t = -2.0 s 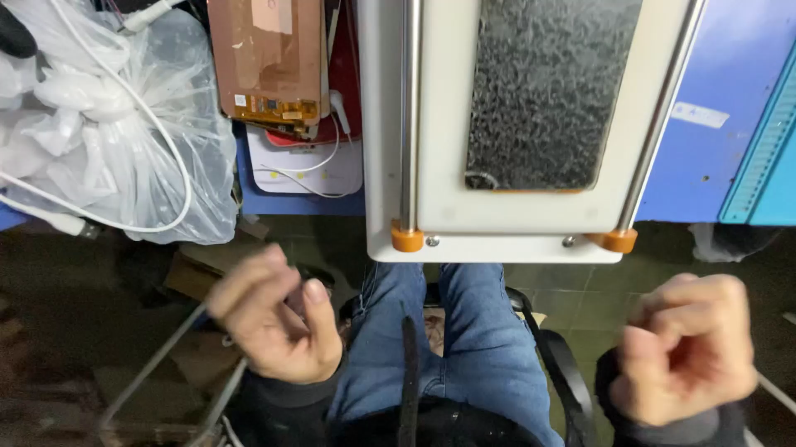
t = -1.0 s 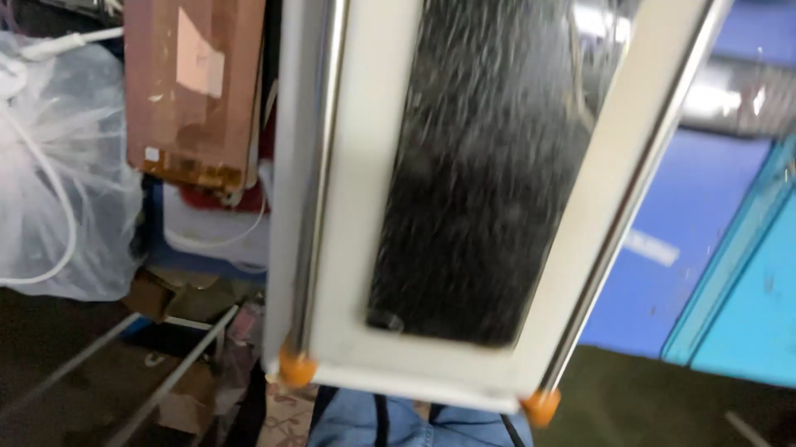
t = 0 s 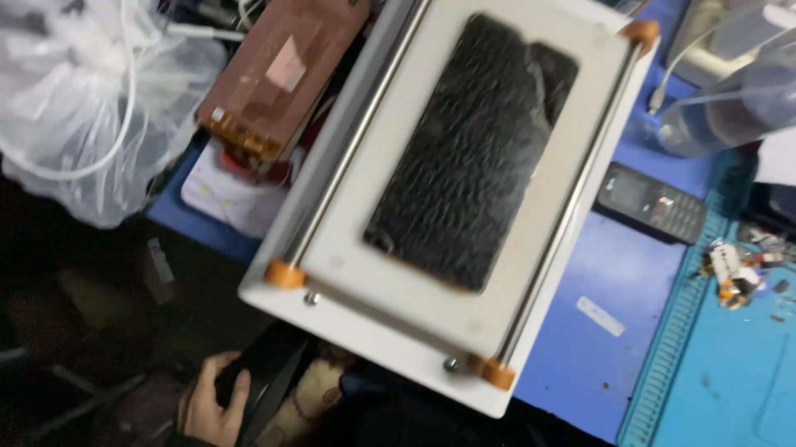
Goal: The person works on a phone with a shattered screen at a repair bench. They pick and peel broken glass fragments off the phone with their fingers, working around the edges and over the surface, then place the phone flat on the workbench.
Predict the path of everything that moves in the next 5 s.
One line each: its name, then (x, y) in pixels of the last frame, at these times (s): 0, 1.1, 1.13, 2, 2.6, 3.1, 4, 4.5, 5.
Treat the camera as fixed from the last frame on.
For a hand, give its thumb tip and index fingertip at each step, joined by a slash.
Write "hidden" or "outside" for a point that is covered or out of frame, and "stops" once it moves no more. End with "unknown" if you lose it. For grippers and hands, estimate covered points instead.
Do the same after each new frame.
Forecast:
shattered black phone screen: (473, 155) (473, 155) (473, 155) (473, 155) (473, 155) (473, 155) (431, 164) (443, 154) (506, 234)
left hand: (248, 371)/(236, 352) (403, 331)/(386, 307) (404, 332)/(385, 307) (394, 267)/(355, 268) (372, 298)/(375, 282) (382, 274)/(375, 271) (374, 235)/(383, 210) (391, 203)/(381, 197) (469, 296)/(473, 272)

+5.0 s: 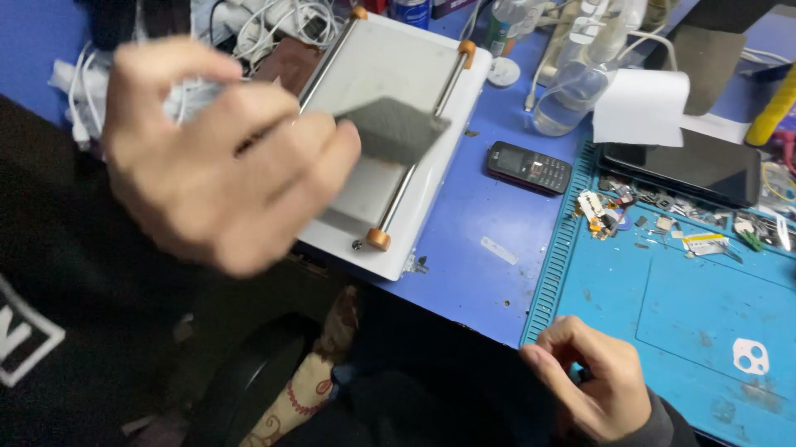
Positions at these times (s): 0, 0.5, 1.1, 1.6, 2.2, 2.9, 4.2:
shattered black phone screen: (392, 130) (578, 348) (641, 345) (616, 338) (617, 325) (621, 324) (606, 317)
orange plastic card: hidden (634, 422) (730, 440) (718, 429) outside stops
left hand: (335, 157)/(335, 133) (549, 390)/(572, 382) (616, 293)/(630, 268) (651, 309)/(685, 315) (593, 247)/(664, 292) (561, 255)/(675, 312) (569, 259)/(639, 276)
right hand: (528, 354)/(540, 357) (629, 343)/(606, 371) (709, 337)/(683, 340) (694, 353)/(677, 350) (748, 408)/outside (637, 424)/(703, 362) (641, 428)/(670, 411)

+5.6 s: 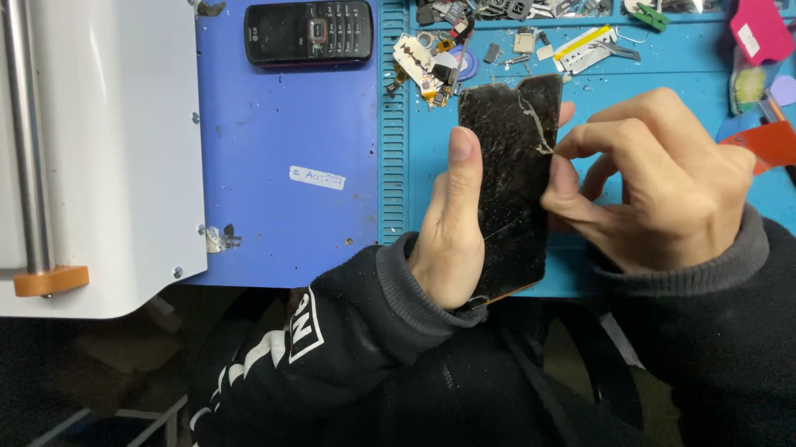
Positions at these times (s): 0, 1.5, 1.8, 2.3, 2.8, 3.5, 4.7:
shattered black phone screen: (510, 189) (515, 190) (514, 195) (510, 193) (518, 191) (514, 197) (528, 208)
left hand: (453, 133)/(549, 120) (459, 125)/(565, 115) (453, 129)/(562, 113) (441, 126)/(561, 123) (464, 138)/(558, 142) (453, 127)/(563, 112) (473, 117)/(565, 89)
right hand: (564, 151)/(581, 141) (560, 154)/(592, 141) (561, 148)/(624, 110) (578, 147)/(587, 124) (557, 151)/(574, 122) (575, 131)/(598, 120) (566, 136)/(585, 99)

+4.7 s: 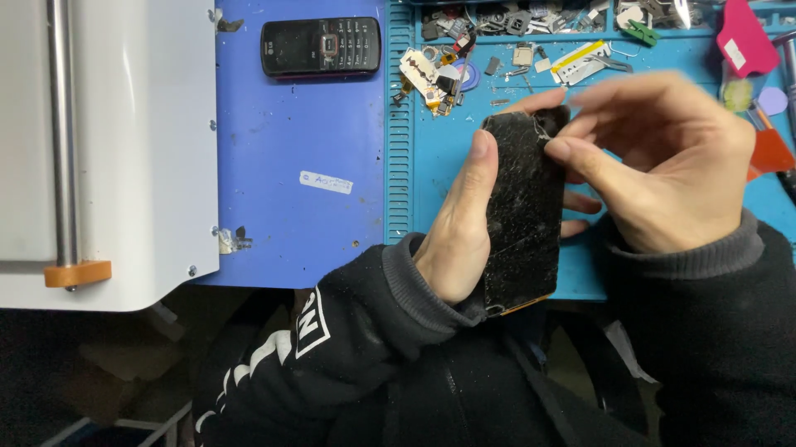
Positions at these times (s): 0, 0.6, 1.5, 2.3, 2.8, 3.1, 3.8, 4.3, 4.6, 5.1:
left hand: (472, 127)/(555, 104) (457, 123)/(537, 94) (476, 140)/(542, 107) (478, 141)/(548, 91) (470, 138)/(544, 94) (466, 132)/(544, 96) (469, 130)/(542, 112) (474, 130)/(543, 86) (476, 134)/(543, 90) (458, 127)/(538, 91)
right hand: (557, 146)/(574, 113) (589, 133)/(604, 101) (545, 158)/(568, 94) (549, 153)/(567, 119) (565, 130)/(586, 117) (575, 130)/(593, 118) (555, 128)/(600, 54) (547, 146)/(563, 96) (534, 141)/(549, 121) (564, 137)/(586, 125)

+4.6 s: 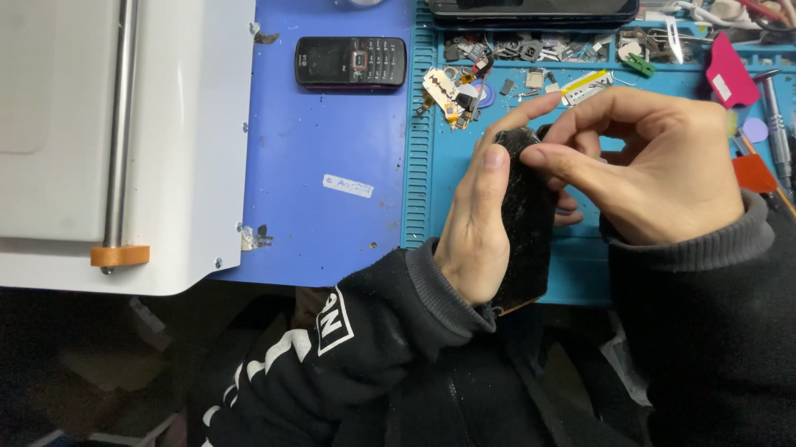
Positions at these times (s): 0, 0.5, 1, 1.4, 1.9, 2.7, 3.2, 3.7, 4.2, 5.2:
left hand: (490, 143)/(547, 110) (473, 138)/(543, 111) (468, 136)/(529, 114) (484, 141)/(550, 114) (475, 132)/(550, 116) (495, 135)/(557, 112) (491, 140)/(558, 105) (486, 137)/(557, 104) (484, 138)/(546, 105) (489, 135)/(563, 113)
right hand: (540, 155)/(552, 138) (567, 150)/(586, 140) (545, 181)/(598, 96) (549, 182)/(561, 144) (576, 158)/(590, 139) (566, 172)/(577, 122) (593, 164)/(600, 121) (581, 176)/(593, 109) (582, 190)/(581, 130) (583, 212)/(583, 136)

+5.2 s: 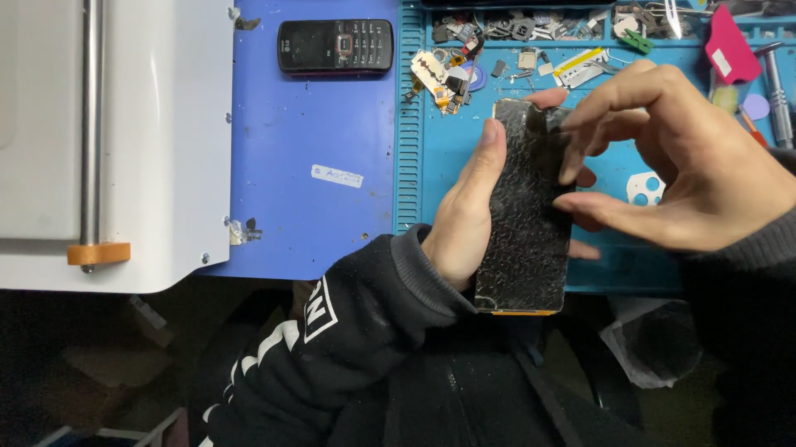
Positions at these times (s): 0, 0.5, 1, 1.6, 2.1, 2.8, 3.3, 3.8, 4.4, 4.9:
shattered black phone screen: (526, 207) (528, 206) (520, 210) (525, 207) (533, 211) (536, 216) (533, 210) (542, 214) (541, 206) (531, 208)
left hand: (481, 119)/(558, 96) (485, 123)/(554, 95) (477, 122)/(548, 109) (488, 123)/(554, 100) (496, 112)/(569, 92) (508, 117)/(576, 102) (504, 120)/(567, 100) (509, 126)/(567, 102) (507, 118)/(565, 89) (492, 119)/(560, 90)
right hand: (580, 197)/(579, 118) (585, 175)/(576, 121) (589, 202)/(578, 144) (597, 172)/(593, 116) (605, 191)/(594, 132) (608, 202)/(585, 145) (611, 181)/(592, 130) (594, 211)/(555, 139) (591, 199)/(573, 161) (584, 201)/(566, 164)

